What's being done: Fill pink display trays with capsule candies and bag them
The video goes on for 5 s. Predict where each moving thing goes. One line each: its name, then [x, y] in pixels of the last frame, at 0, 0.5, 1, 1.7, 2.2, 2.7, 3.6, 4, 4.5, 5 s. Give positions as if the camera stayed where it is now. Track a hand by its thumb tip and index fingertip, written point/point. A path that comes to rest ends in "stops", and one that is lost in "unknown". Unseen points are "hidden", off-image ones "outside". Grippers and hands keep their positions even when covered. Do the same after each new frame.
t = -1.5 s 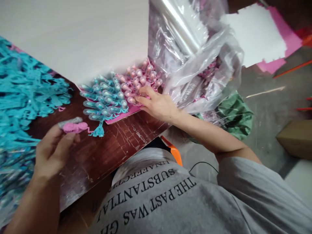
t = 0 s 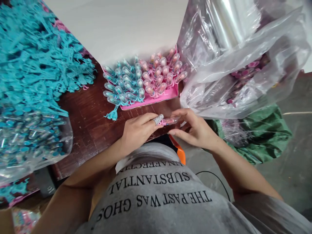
pink display tray filled with capsule candies: [143, 79] [143, 79] [143, 79] [143, 79] [143, 79] [143, 79] [143, 79] [125, 96] [123, 102] [108, 104]
pink plastic toy holder: [160, 123] [157, 122] [160, 121] [164, 124] [168, 92] [169, 92] [168, 90] hidden hidden hidden
clear pink candy capsule: [170, 121] [163, 116] [164, 111] [170, 113] [183, 84] [180, 76] [179, 77] hidden hidden hidden
clear pink candy capsule: hidden hidden [184, 117] [176, 125] [178, 107] [179, 91] [173, 87] hidden hidden hidden
left hand: [162, 127]/[160, 123] [159, 123]/[158, 123] [165, 123]/[164, 122] [173, 128]/[169, 127] [160, 96]/[157, 99] [143, 105]/[134, 111] [83, 95]/[93, 86] [77, 111]/[99, 105] [74, 119]/[98, 107] outside/[54, 75]
right hand: [168, 131]/[169, 118] [230, 73]/[233, 74] [193, 115]/[192, 108] [178, 135]/[174, 106] [181, 92]/[183, 83] [177, 90]/[176, 85] [213, 66]/[183, 67] [175, 84]/[160, 94] [121, 102]/[119, 78] [181, 4]/[151, 50]

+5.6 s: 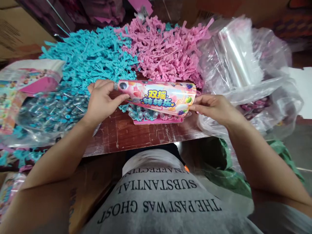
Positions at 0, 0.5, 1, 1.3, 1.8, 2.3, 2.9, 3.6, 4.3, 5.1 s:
left hand: [127, 94]/[120, 94] [129, 108]/[123, 108] [130, 109]/[121, 110] [128, 113]/[121, 117] [126, 113]/[126, 114] [127, 116]/[127, 115] [130, 121]/[127, 124] [134, 113]/[133, 105] [157, 108]/[155, 98] unknown
right hand: [188, 106]/[189, 104] [190, 107]/[191, 109] [192, 108]/[192, 109] [190, 108]/[189, 109] [185, 113]/[188, 116] [184, 116]/[183, 117] [183, 117]/[182, 117] [189, 96]/[185, 90] [220, 60]/[222, 62] unknown

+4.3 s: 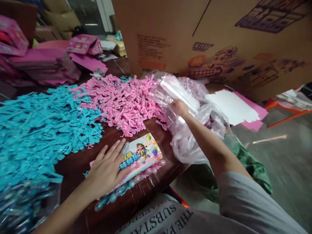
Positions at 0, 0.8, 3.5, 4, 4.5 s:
pink display tray filled with capsule candies: [129, 166] [129, 166] [129, 166] [147, 179] [144, 188]
clear plastic packaging bag: [166, 94] outside outside outside outside
left hand: [131, 168]/[127, 152] outside outside outside/[125, 229] outside
right hand: [169, 103]/[171, 103] [227, 24]/[213, 36] [181, 192]/[184, 183] [183, 204]/[191, 195] [183, 209]/[189, 200]

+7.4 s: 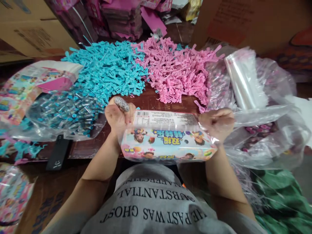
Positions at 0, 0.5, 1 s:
pink display tray filled with capsule candies: [168, 136] [173, 125] [175, 123]
clear plastic packaging bag: [168, 131] [170, 125] [173, 123]
left hand: [113, 105]/[123, 112] [93, 125]/[108, 125] [143, 160]/[128, 140]
right hand: [221, 115]/[210, 118] [271, 105]/[240, 118] [234, 86]/[228, 98]

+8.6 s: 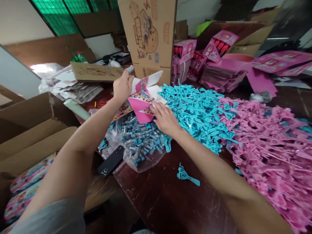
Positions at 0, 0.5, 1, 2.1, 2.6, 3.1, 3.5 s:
flat pink and white tray blank: [142, 98] [145, 104] [142, 103] [163, 60] [234, 78] hidden hidden
left hand: [132, 76]/[131, 78] [141, 87]/[140, 90] [150, 107]/[152, 107] [152, 47]/outside [204, 76]/[196, 65] unknown
right hand: [156, 119]/[150, 108] [151, 118]/[146, 113] [153, 103]/[150, 100] unknown

